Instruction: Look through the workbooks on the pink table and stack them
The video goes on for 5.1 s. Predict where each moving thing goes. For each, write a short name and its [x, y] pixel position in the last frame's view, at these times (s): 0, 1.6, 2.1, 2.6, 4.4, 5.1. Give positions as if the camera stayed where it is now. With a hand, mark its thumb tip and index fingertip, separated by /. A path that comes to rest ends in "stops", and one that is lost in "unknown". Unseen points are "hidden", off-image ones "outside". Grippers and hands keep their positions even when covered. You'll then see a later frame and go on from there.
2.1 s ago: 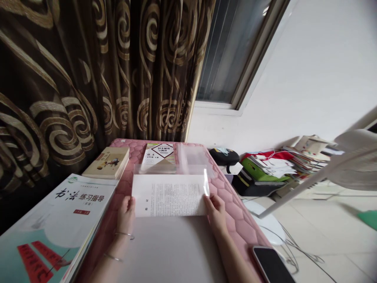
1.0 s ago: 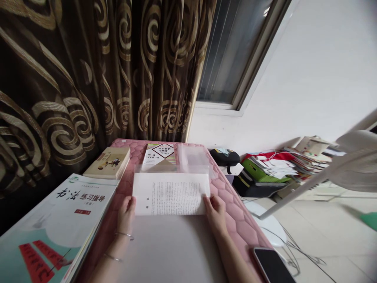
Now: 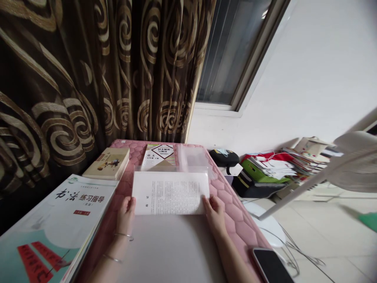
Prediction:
left hand: [135, 197]/[134, 201] [136, 196]/[135, 202] [137, 197]/[135, 204] [137, 197]/[135, 203] [136, 198]/[135, 201] [139, 195]/[142, 190]

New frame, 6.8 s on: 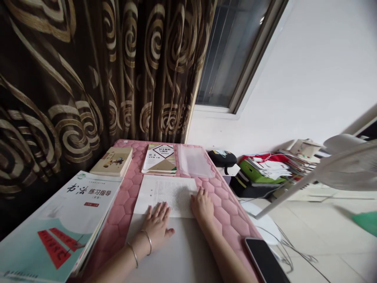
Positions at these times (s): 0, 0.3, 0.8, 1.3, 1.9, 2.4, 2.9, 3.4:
left hand: [172, 229]/[170, 208] [166, 227]/[169, 209] [154, 213]/[143, 203] [176, 206]/[173, 191] [167, 198]/[161, 188] [173, 186]/[168, 178] [159, 185]/[156, 177] [159, 185]/[154, 177]

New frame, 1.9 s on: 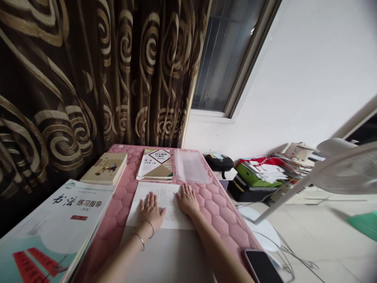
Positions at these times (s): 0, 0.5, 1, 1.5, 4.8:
left hand: [163, 208]/[156, 196] [169, 194]/[164, 185] [154, 193]/[151, 184] [154, 193]/[150, 184] outside/[171, 260]
right hand: [176, 193]/[182, 185] [177, 194]/[183, 186] [163, 192]/[167, 183] [176, 192]/[182, 185] [161, 209]/[162, 197]

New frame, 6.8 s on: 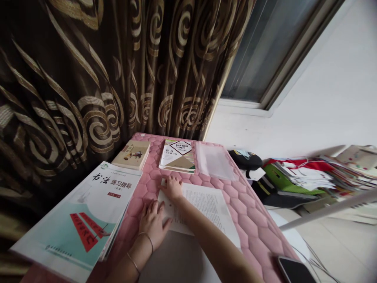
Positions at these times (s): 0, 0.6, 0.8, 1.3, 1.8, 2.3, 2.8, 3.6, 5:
left hand: [168, 217]/[164, 203] [168, 217]/[164, 203] [167, 217]/[162, 204] [169, 215]/[166, 204] [231, 233]/[224, 214] [235, 235]/[227, 214] [235, 235]/[226, 213] [234, 235]/[225, 214] [186, 197]/[183, 183]
right hand: [160, 186]/[165, 182] [163, 178]/[166, 178] [163, 192]/[164, 186] [215, 221]/[213, 208] [226, 210]/[225, 209] [219, 188]/[225, 191] [224, 209]/[230, 206] [223, 207]/[230, 207] [205, 201]/[202, 192]

